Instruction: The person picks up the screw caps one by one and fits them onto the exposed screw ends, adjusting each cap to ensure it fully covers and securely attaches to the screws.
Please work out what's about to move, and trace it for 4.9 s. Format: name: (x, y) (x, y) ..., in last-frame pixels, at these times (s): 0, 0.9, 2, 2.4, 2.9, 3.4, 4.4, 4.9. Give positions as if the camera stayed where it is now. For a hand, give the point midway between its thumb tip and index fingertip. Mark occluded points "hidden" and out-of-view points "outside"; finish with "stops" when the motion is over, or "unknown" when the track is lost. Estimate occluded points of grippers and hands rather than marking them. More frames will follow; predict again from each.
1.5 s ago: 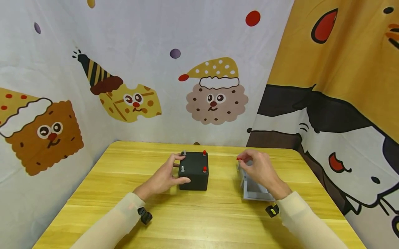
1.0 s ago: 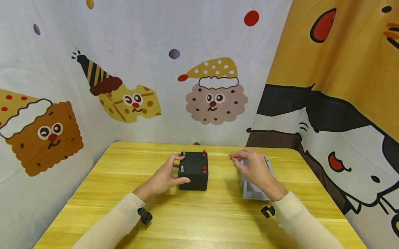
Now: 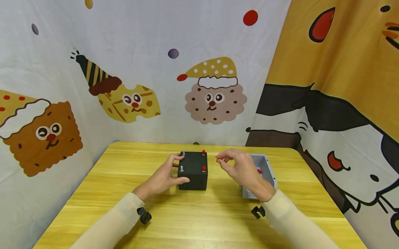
small red screw cap: (218, 160) (200, 162) (182, 165) (181, 164) (181, 165) stops
right hand: (218, 161) (200, 164) (182, 166) (181, 166) (180, 166) (180, 166) (181, 169) (183, 169)

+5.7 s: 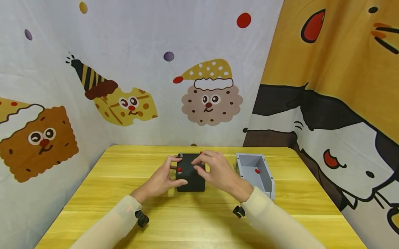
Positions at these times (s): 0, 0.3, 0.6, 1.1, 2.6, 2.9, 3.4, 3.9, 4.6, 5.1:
right hand: (194, 168) (203, 168) (212, 168) (226, 168) (251, 168) (254, 169) (256, 170) (258, 173) (257, 174) (257, 168)

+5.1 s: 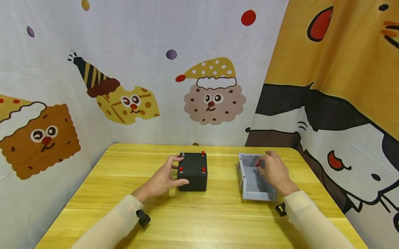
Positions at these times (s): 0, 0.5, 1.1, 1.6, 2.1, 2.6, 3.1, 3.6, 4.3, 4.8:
small red screw cap: (257, 165) (256, 161) (247, 156) (235, 155) (228, 154) (221, 152) (212, 153) (203, 151) (190, 151) (184, 149)
right hand: (259, 169) (258, 164) (247, 159) (235, 157) (227, 156) (221, 155) (211, 154) (202, 152) (189, 152) (182, 149)

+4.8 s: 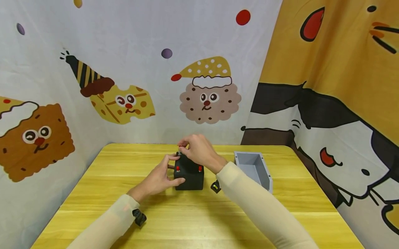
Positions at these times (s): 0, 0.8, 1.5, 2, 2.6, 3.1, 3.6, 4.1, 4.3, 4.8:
right hand: (179, 148) (177, 149) (178, 151) (177, 151) (177, 151) (178, 150) (180, 150) (187, 154) (191, 155) (202, 159)

